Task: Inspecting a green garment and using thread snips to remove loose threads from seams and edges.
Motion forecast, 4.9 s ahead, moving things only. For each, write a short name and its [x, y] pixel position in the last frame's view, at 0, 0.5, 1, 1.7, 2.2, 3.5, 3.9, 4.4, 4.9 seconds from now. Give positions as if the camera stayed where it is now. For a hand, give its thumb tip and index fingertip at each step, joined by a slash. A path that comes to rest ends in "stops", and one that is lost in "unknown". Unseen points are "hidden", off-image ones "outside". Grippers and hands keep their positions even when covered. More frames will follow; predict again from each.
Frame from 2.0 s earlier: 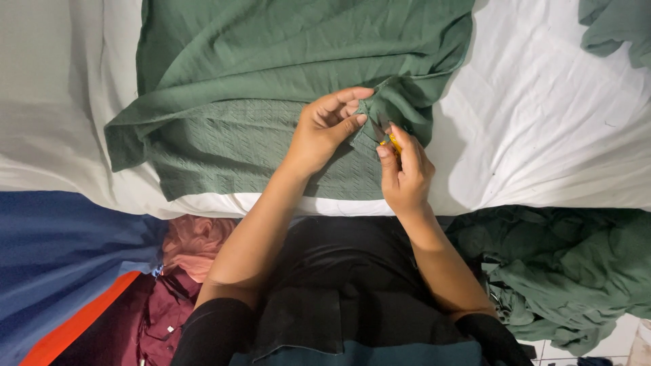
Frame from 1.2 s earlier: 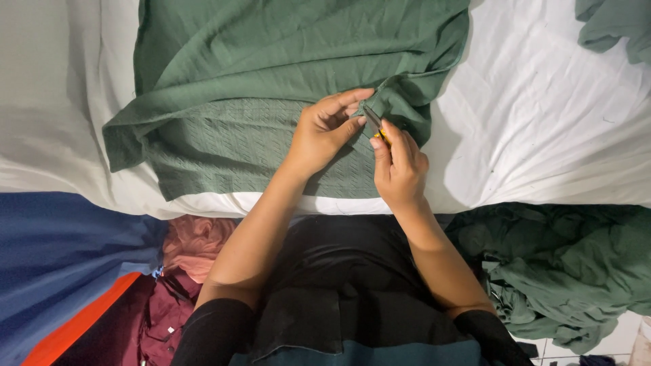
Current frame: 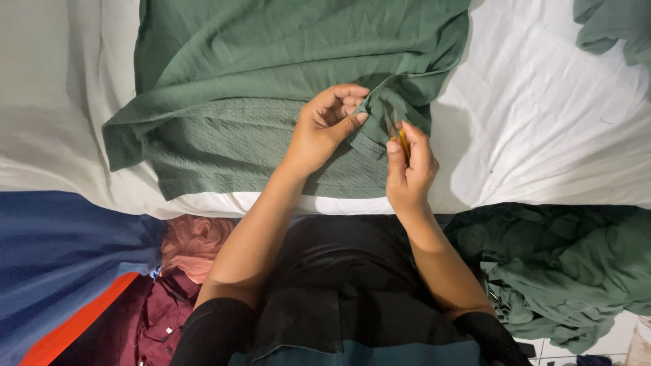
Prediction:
yellow-handled thread snips: [399, 137] [386, 150] [376, 149] [374, 142] [383, 139] [380, 136] [393, 147] [391, 154] [415, 145]
left hand: [367, 117]/[366, 87] [360, 124]/[367, 91] [354, 134]/[363, 92] [361, 126]/[359, 83] [360, 123]/[353, 82] [364, 125]/[356, 84] [360, 117]/[350, 71] [356, 141]/[366, 147] [364, 129]/[367, 127]
right hand: [395, 141]/[401, 123] [381, 156]/[390, 137] [370, 158]/[380, 137] [371, 150]/[378, 132] [380, 146]/[383, 132] [385, 143]/[381, 133] [368, 150]/[391, 131] [381, 144]/[385, 144] [401, 143]/[410, 129]

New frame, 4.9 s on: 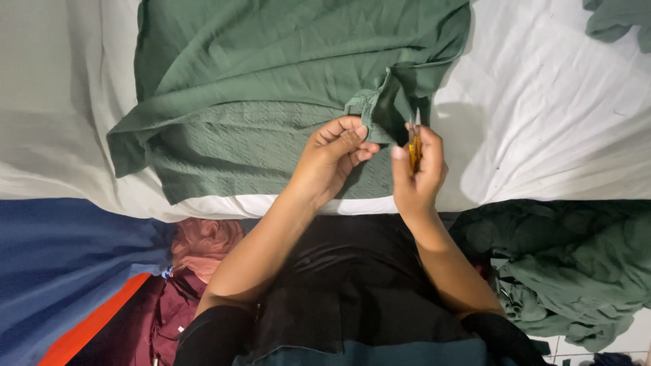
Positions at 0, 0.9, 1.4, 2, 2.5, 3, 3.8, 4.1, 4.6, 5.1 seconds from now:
yellow-handled thread snips: [414, 145] [377, 140] [379, 137] [380, 138] [387, 142] stops
left hand: [362, 130]/[366, 128] [364, 121]/[369, 116] [365, 120]/[369, 115] [366, 123]/[369, 119] stops
right hand: [400, 144]/[409, 130] [377, 150]/[382, 131] [378, 146]/[380, 130] [378, 146]/[383, 129] [388, 151]/[392, 133] [380, 149]/[383, 132] stops

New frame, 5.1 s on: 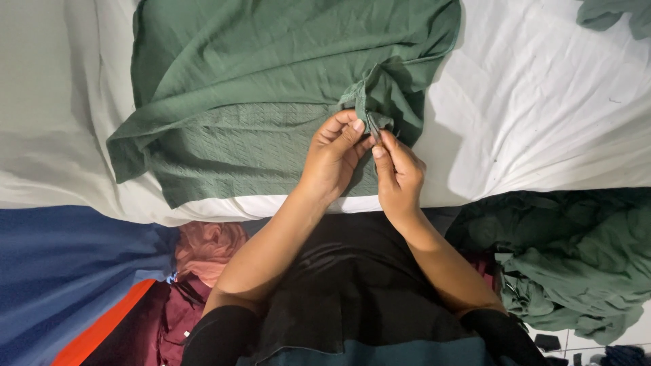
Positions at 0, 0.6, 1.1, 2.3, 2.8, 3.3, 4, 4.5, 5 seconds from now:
yellow-handled thread snips: [377, 139] [377, 149] [376, 148] [397, 150] [417, 145] [403, 147] [420, 142] [387, 126] [368, 127]
left hand: [360, 123]/[362, 119] [352, 122]/[357, 118] [354, 119]/[358, 117] [356, 122]/[358, 120] [354, 129]/[355, 127] [337, 120]/[338, 116] [329, 117]/[332, 111] [340, 117]/[339, 108] [342, 114]/[344, 108]
right hand: [377, 147]/[376, 132] [376, 154]/[381, 135] [375, 152]/[378, 135] [386, 151]/[389, 135] [403, 134]/[396, 144] [382, 136]/[385, 133] [394, 137]/[391, 145] [370, 114]/[374, 105] [362, 109]/[354, 105]

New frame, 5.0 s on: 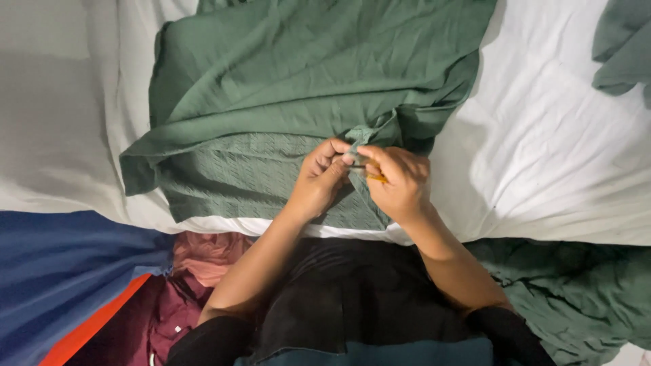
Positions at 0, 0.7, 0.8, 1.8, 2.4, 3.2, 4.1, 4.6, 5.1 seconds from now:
green textured garment: [301, 118] [297, 120] [297, 121] [309, 127] [309, 122] [309, 122] stops
yellow-handled thread snips: [373, 175] [394, 209] [374, 202] [423, 176] [405, 198] [402, 188] [406, 193] [432, 204] [447, 203]
left hand: [350, 155]/[353, 149] [341, 151]/[346, 148] [342, 150]/[347, 146] [369, 151]/[381, 144] [380, 162]/[383, 146] [384, 165]/[387, 148] [387, 169]/[385, 150] [393, 176]/[390, 160] [382, 170]/[380, 158]
right hand: [370, 156]/[363, 152] [369, 195]/[379, 189] [362, 190]/[366, 184] [422, 188]/[414, 171] [399, 203]/[404, 190] [404, 198]/[405, 189] [401, 200]/[407, 189] [405, 196]/[420, 184] [430, 189]/[424, 191]

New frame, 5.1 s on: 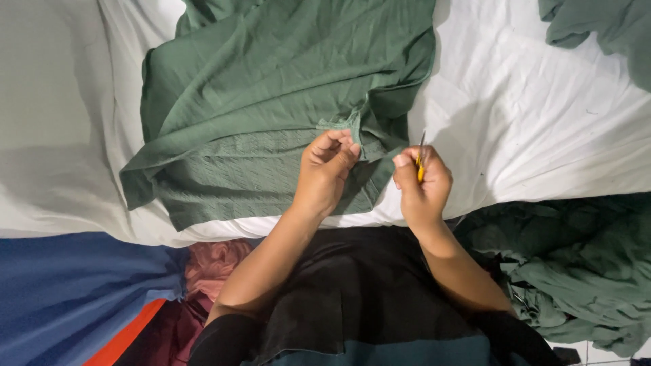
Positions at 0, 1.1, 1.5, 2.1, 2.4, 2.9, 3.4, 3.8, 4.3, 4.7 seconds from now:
yellow-handled thread snips: [420, 165] [424, 169] [399, 154] [390, 164] [382, 168] [383, 166] [380, 165] stops
left hand: [357, 147]/[353, 136] [356, 159]/[350, 152] [369, 174]/[364, 159] [345, 152]/[323, 118] [340, 150]/[312, 123] [344, 151]/[330, 124] stops
right hand: [401, 154]/[397, 158] [401, 162]/[397, 175] [374, 149]/[383, 147] [379, 168]/[388, 157] [374, 173]/[382, 156] [376, 171]/[382, 155] [373, 171]/[379, 154] [373, 169]/[380, 154] stops

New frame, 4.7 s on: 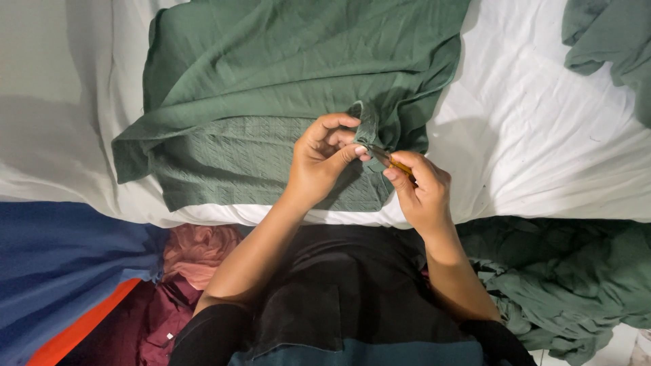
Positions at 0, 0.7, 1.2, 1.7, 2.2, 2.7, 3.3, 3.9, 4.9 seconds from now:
left hand: [363, 148]/[355, 119] [364, 149]/[356, 120] [364, 149]/[356, 120] [364, 149]/[356, 120] [363, 146]/[355, 121] [362, 146]/[354, 120] [363, 148]/[354, 122] [362, 147]/[359, 129] [362, 142]/[363, 140]

